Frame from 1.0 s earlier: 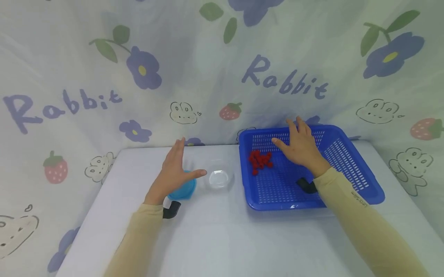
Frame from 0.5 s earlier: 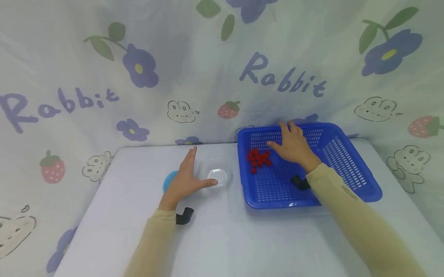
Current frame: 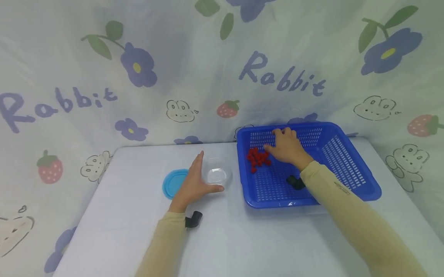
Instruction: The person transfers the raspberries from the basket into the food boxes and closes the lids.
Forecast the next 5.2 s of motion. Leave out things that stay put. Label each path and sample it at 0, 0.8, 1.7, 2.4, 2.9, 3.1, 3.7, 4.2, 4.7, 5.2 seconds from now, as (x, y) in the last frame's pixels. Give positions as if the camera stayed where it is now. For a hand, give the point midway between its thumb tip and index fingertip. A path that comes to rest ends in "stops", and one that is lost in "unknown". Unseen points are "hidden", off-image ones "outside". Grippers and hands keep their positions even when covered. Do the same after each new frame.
red raspberry: hidden hidden (265, 153) (262, 152) (259, 140) (255, 136) (238, 139) (224, 149) (216, 156) (217, 160)
right hand: (263, 139) (260, 162) (264, 163) (259, 152) (253, 141) (249, 138) (233, 142) (219, 152) (212, 160) (211, 163)

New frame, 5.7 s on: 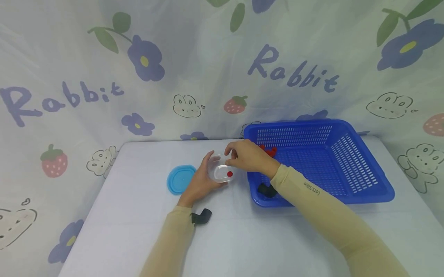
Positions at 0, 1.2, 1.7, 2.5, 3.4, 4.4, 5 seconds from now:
right hand: (218, 160) (227, 144) (237, 139) (248, 144) (250, 157) (251, 154) (249, 144)

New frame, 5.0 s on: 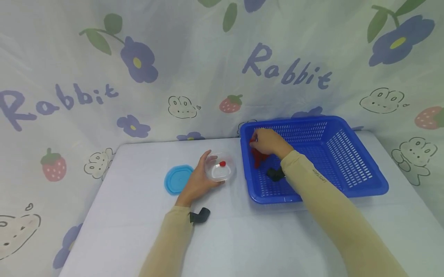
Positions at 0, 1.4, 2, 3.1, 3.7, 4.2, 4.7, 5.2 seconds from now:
red raspberry: (253, 141) (241, 130) (225, 140) (212, 149) (214, 154) (212, 157) (216, 168) (216, 168)
right hand: (245, 143) (233, 132) (217, 143) (205, 153) (207, 158) (204, 161) (204, 156) (211, 148)

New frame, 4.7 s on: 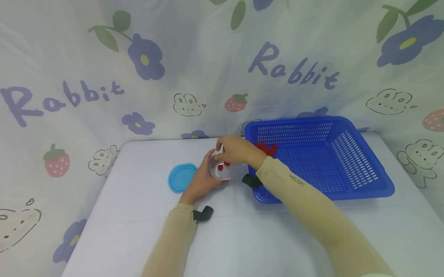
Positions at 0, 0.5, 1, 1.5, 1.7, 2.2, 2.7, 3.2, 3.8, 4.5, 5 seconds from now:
right hand: (209, 155) (216, 147) (227, 142) (247, 137) (253, 136) (261, 139) (260, 147) (257, 158) (256, 161) (254, 160) (252, 157)

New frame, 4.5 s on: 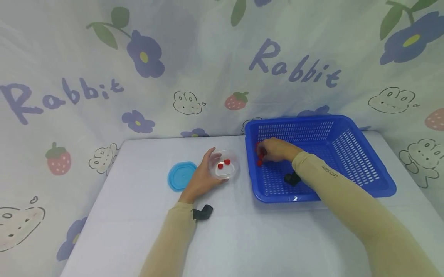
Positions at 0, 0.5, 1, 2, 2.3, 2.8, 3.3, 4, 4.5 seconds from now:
red raspberry: hidden (260, 153) (259, 149) (260, 141) (258, 142) (248, 146) (230, 151) (208, 163) (210, 158)
left hand: (215, 164) (214, 164) (214, 164) (214, 165) (214, 165) (214, 164) (214, 164) (210, 156) (212, 160)
right hand: (255, 159) (253, 156) (250, 152) (251, 145) (248, 147) (238, 151) (221, 155) (198, 166) (201, 159)

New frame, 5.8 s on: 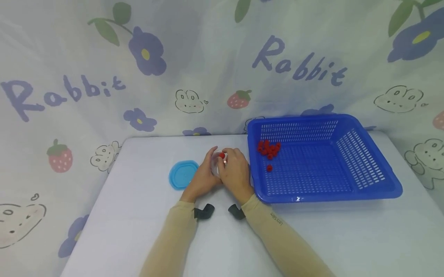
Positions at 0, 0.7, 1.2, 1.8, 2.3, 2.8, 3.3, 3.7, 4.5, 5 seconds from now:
red raspberry: (221, 155) hidden hidden hidden (226, 174) stops
right hand: (214, 155) (207, 157) (200, 162) (210, 154) (227, 142) (236, 143) (252, 127) (259, 123) (263, 125) (264, 132)

